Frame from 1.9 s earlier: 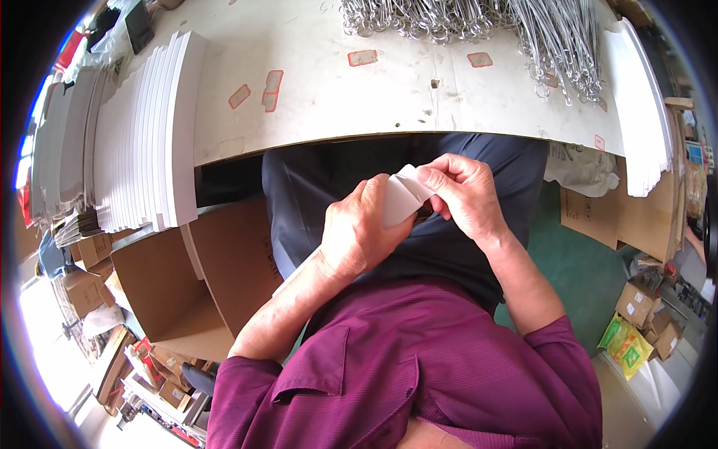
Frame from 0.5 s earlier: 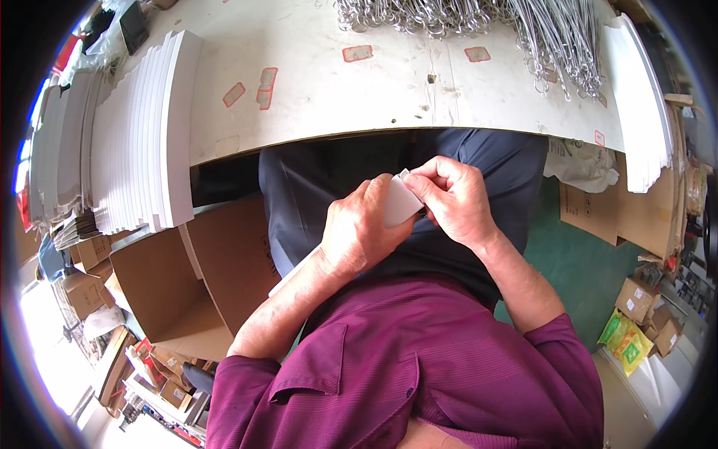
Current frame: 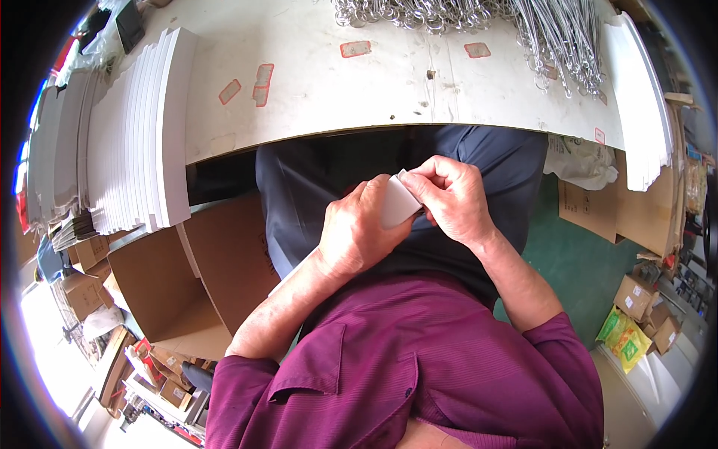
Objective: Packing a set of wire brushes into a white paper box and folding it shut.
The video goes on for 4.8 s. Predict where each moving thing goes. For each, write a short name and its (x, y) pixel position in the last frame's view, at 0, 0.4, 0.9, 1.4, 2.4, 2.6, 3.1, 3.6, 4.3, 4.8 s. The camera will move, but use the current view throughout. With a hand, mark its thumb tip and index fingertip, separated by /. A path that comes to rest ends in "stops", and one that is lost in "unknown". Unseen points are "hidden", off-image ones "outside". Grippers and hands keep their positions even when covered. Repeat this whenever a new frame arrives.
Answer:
long white paper box: (397, 202) (398, 201) (393, 192) (389, 196) (222, 125) (227, 107) stops
left hand: (412, 218)/(390, 180) (410, 214)/(392, 175) (396, 203)/(384, 168) (394, 206)/(383, 171) (249, 80)/(219, 83) (258, 53)/(232, 56) outside/(327, 5) outside outside outside
right hand: (406, 176)/(408, 187) (407, 183)/(404, 175) (388, 205)/(398, 156) (388, 202)/(390, 163) (450, 90)/(450, 82) (451, 92)/(451, 85) (447, 94)/(448, 87) (446, 95)/(448, 88) (368, 6)/outside outside

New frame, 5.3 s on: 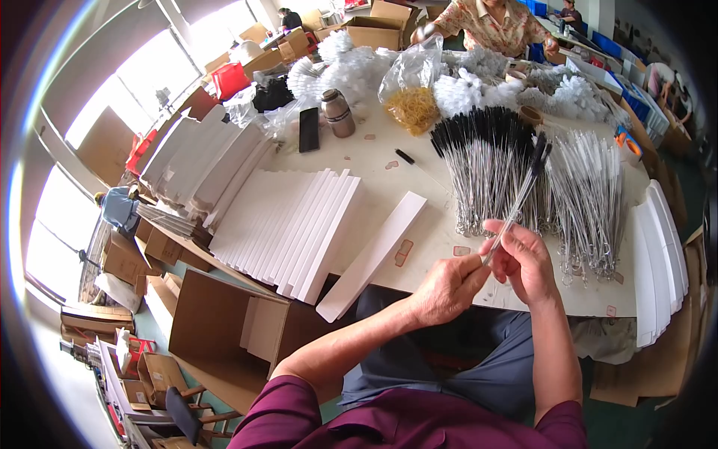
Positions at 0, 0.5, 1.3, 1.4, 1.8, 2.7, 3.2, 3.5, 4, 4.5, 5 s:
bunch of black-bristled wire brushes: (515, 210) (542, 248) (564, 266) (573, 269) (597, 281) (590, 274) (577, 239) (576, 238) (573, 235) (570, 228) (495, 269)
bunch of white-bristled wire brushes: hidden hidden hidden hidden hidden (558, 231) (566, 202) (568, 194) (575, 197) (528, 265) (496, 275)
left hand: (486, 268)/(473, 284) (485, 302)/(484, 308) (499, 331)/(507, 336) (506, 341)/(512, 346) (538, 299)/(536, 299) (554, 274)/(543, 268) (561, 245)/(554, 244) (561, 225)/(556, 228) (550, 133)/(551, 146) (523, 143)/(524, 160) (475, 172)/(476, 188)
right hand: (508, 234)/(488, 226) (535, 251)/(524, 249) (572, 264)/(553, 262) (579, 266)/(562, 264) (598, 278)/(584, 280) (588, 278)/(575, 280) (579, 231)/(565, 236) (579, 222)/(566, 227) (576, 222)/(564, 226) (573, 219)/(555, 228) (503, 276)/(487, 294)

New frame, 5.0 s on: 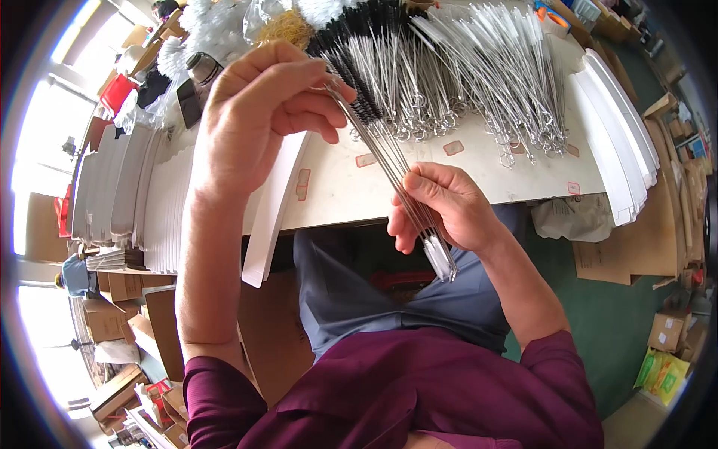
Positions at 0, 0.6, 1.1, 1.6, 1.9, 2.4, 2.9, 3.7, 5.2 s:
long white paper box: (273, 204) (273, 204) (273, 204) (282, 186) (282, 196) (277, 190) (247, 169) (254, 167) (263, 170)
bunch of black-bristled wire brushes: (398, 168) (403, 193) (405, 196) (416, 206) (423, 215) (422, 219) (406, 241) (392, 251) (394, 250)
bunch of white-bristled wire brushes: (392, 176) (383, 184) (391, 190) (407, 202) (415, 212) (415, 217) (396, 243) (385, 253) (385, 252)
left hand: (305, 60)/(314, 78) (319, 112)/(319, 122) (333, 136)/(331, 131) (295, 197)/(276, 181) (288, 223)/(261, 197) (279, 237)/(278, 223) (267, 176)/(268, 157) (271, 166)/(276, 155) (284, 175)/(296, 165)
right hand: (411, 174)/(399, 202) (414, 203)/(404, 222) (414, 210)/(407, 221) (422, 218)/(420, 228) (429, 224)/(431, 234) (427, 229)/(430, 240) (416, 252)/(418, 261) (407, 263)/(415, 263) (403, 258)/(410, 265)

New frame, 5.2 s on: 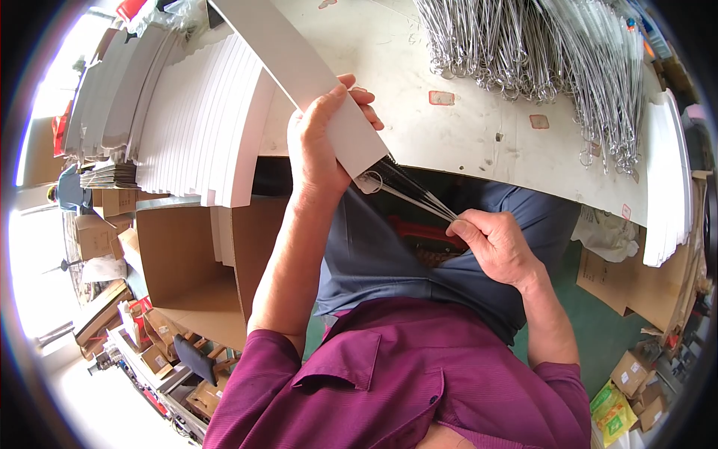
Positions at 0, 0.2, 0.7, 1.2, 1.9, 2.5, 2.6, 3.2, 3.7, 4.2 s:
long white paper box: (303, 79) (299, 86) (306, 106) (302, 108) (338, 135) (357, 181) (355, 194) (352, 250) (379, 265) (407, 276)
bunch of black-bristled wire brushes: (443, 211) (436, 209) (421, 181) (412, 180) (465, 214) (480, 235) (476, 241) (458, 249) (457, 245) (461, 252)
bunch of white-bristled wire brushes: (432, 211) (427, 211) (416, 183) (418, 191) (464, 216) (478, 238) (475, 243) (458, 251) (459, 248) (463, 254)
left hand: (335, 89)/(348, 81) (332, 91)/(344, 83) (340, 106)/(367, 105) (331, 103)/(362, 102) (406, 170)/(419, 176) (438, 273)/(446, 239) (441, 273)/(462, 232) (429, 269)/(426, 243) (428, 273)/(417, 246) (442, 283)/(427, 258)
right hand: (453, 224)/(455, 233) (446, 227)/(450, 232) (421, 200)/(431, 201) (436, 222)/(447, 201) (425, 231)/(439, 193) (445, 253)/(456, 222) (443, 256)/(459, 230) (435, 265)/(450, 242) (461, 218)/(467, 215) (457, 208)/(459, 213)

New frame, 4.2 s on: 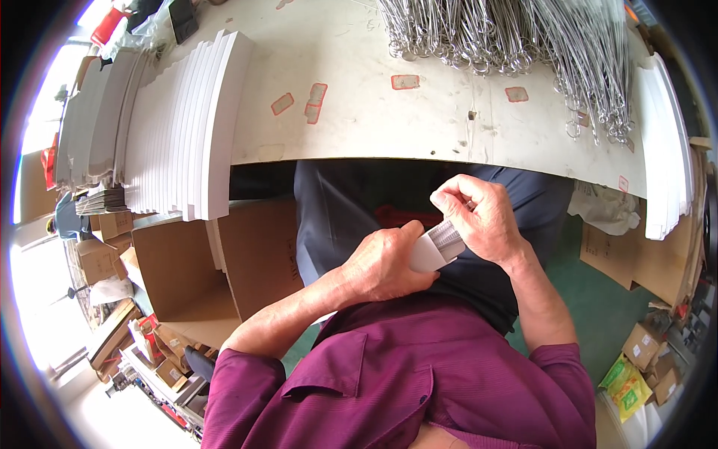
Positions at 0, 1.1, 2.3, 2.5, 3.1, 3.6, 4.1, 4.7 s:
long white paper box: (393, 269) (372, 252) (378, 257) (375, 258) (371, 261) (375, 255) (394, 230) (398, 231)
bunch of black-bristled wire brushes: (445, 240) (420, 196) (420, 207) (409, 218) hidden hidden hidden hidden
bunch of white-bristled wire brushes: (448, 242) (420, 198) (420, 209) (409, 220) hidden hidden hidden hidden
left hand: (429, 274)/(412, 249) (417, 239)/(391, 220) (416, 247)/(394, 227) (414, 248)/(390, 226) (409, 252)/(389, 228) (419, 247)/(400, 218) (412, 242)/(393, 197) (417, 242)/(402, 204)
right hand: (436, 195)/(439, 200) (449, 201)/(446, 188) (432, 206)/(428, 176) (402, 243)/(409, 190) (409, 251)/(401, 224) (428, 227)/(415, 216) (424, 224)/(417, 214) (421, 226)/(417, 204)

